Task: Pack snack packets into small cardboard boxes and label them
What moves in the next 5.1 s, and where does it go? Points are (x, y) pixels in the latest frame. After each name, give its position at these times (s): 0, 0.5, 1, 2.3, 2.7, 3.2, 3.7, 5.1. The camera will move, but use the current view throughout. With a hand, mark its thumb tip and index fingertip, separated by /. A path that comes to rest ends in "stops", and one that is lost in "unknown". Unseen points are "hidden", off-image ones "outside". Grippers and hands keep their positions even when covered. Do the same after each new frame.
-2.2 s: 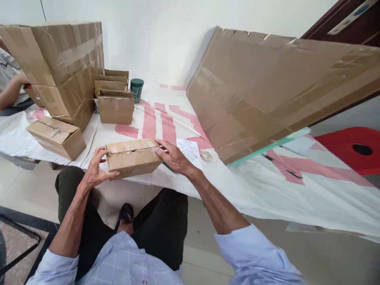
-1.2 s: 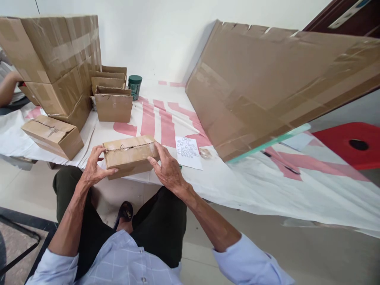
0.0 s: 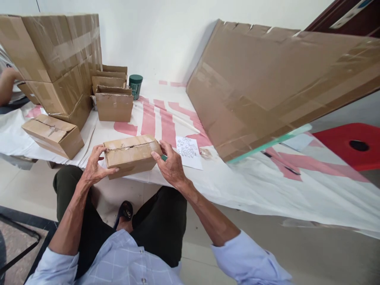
small brown cardboard box: (131, 156) (130, 156) (117, 151) (121, 156) (115, 158) (112, 160) (120, 160) (112, 162)
left hand: (118, 170)/(109, 152) (117, 169)/(109, 152) (94, 162)/(88, 145) (91, 166)/(90, 148) (90, 165)/(89, 149) (90, 166)/(90, 157) unknown
right hand: (153, 152)/(155, 141) (152, 151)/(152, 139) (143, 159)/(148, 132) (146, 152)/(139, 145) (136, 155)/(133, 152) (132, 160)/(131, 160) (130, 163)/(130, 162) (133, 157)/(133, 167)

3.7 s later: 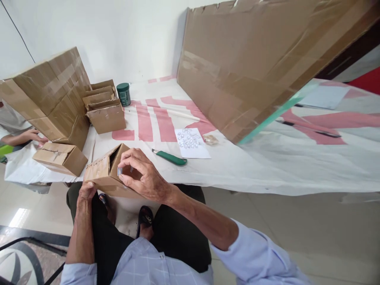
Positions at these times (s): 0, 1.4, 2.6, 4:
right hand: (121, 174)/(120, 173) (122, 167)/(124, 176) (132, 167)/(134, 174) (142, 161)/(145, 165)

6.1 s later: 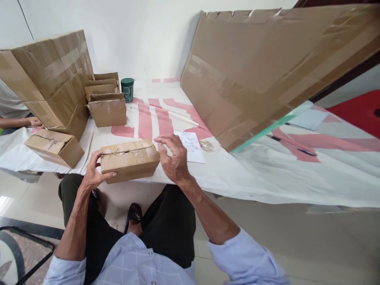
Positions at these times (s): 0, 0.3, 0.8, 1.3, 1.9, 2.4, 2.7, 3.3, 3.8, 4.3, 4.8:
green utility knife: (172, 160) (172, 160) (172, 160) (172, 160) (172, 160) (172, 160) (169, 157) (163, 153) (154, 161) (146, 158) (169, 144)
left hand: (116, 173)/(106, 154) (121, 176)/(109, 156) (122, 175)/(110, 153) (123, 176)/(111, 153) (123, 177)/(112, 155) (121, 177)/(112, 157) (117, 181)/(105, 160) (112, 182)/(99, 160) (113, 182)/(100, 160) (113, 182)/(102, 159) (111, 179)/(100, 154)
right hand: (158, 145)/(151, 143) (127, 162)/(123, 162) (125, 167)/(119, 161) (124, 163)/(116, 157) (120, 160)/(117, 159) (119, 165)/(117, 163) (116, 177)/(110, 173) (166, 157)/(165, 156) (150, 163)/(148, 163) (143, 159)/(152, 161) (167, 145)/(172, 148)

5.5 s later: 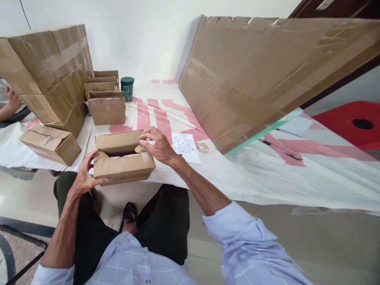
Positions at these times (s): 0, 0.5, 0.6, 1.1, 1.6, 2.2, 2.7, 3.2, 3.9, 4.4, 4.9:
small brown cardboard box: (123, 161) (123, 161) (123, 160) (121, 159) (120, 160) (139, 151) (131, 153) (130, 160) (134, 163) (135, 165) (132, 163)
purple snack packet: hidden hidden hidden (124, 159) (124, 159) (141, 147) (135, 153) (131, 160) (128, 163) (128, 164) (147, 142)
left hand: (108, 178)/(98, 150) (109, 177)/(101, 151) (109, 177)/(101, 151) (109, 174)/(99, 149) (107, 173)/(99, 148) (110, 172)/(95, 142) (119, 173)/(104, 139) (119, 179)/(104, 144) (119, 179)/(107, 146) (120, 179)/(107, 146) (118, 177)/(104, 144)
right hand: (140, 141)/(137, 142) (136, 148)/(133, 149) (137, 147)/(133, 146) (132, 170)/(134, 172) (130, 182)/(128, 165) (146, 168)/(145, 153) (142, 178)/(140, 162) (135, 170)/(134, 169) (137, 164)/(137, 166) (133, 164)/(135, 169) (156, 129)/(157, 134)

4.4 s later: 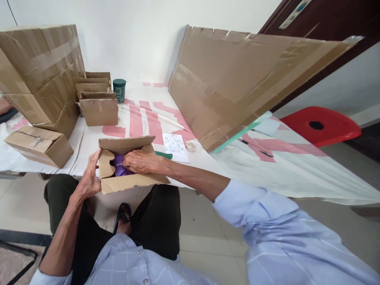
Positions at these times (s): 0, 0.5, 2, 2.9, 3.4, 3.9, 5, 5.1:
small brown cardboard box: (128, 166) (126, 164) (125, 167) (114, 163) (107, 157) hidden (103, 136) (103, 136)
purple snack packet: (122, 165) (140, 143) (127, 129) (127, 129) (127, 129) (121, 131) (141, 163) (141, 160)
left hand: (114, 181)/(101, 148) (112, 179)/(98, 146) (108, 182)/(94, 149) (100, 183)/(85, 150) (95, 173)/(79, 144) unknown
right hand: (127, 166)/(129, 170) (148, 130)/(149, 135) (150, 133)/(147, 136) (149, 166)/(141, 144) (138, 148)/(135, 140) (123, 137)/(124, 130) (154, 159)/(136, 160) (160, 158)/(141, 153)

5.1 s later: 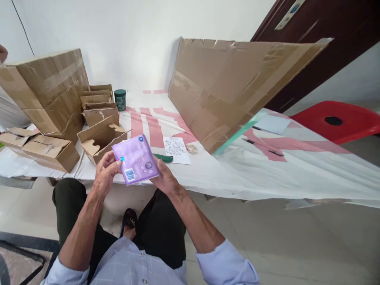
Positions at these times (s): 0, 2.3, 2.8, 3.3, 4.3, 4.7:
small brown cardboard box: (103, 140) (103, 140) (103, 137) (104, 131) (108, 119) (108, 119)
purple snack packet: (135, 160) (108, 131) hidden hidden hidden hidden
left hand: (121, 161)/(119, 152) (96, 180)/(99, 180) (117, 149)/(114, 150) unknown
right hand: (154, 158)/(139, 156) (120, 131)/(122, 132) (131, 148)/(130, 148) (131, 150)/(129, 153) (132, 155)/(131, 159) (132, 154)/(130, 158)

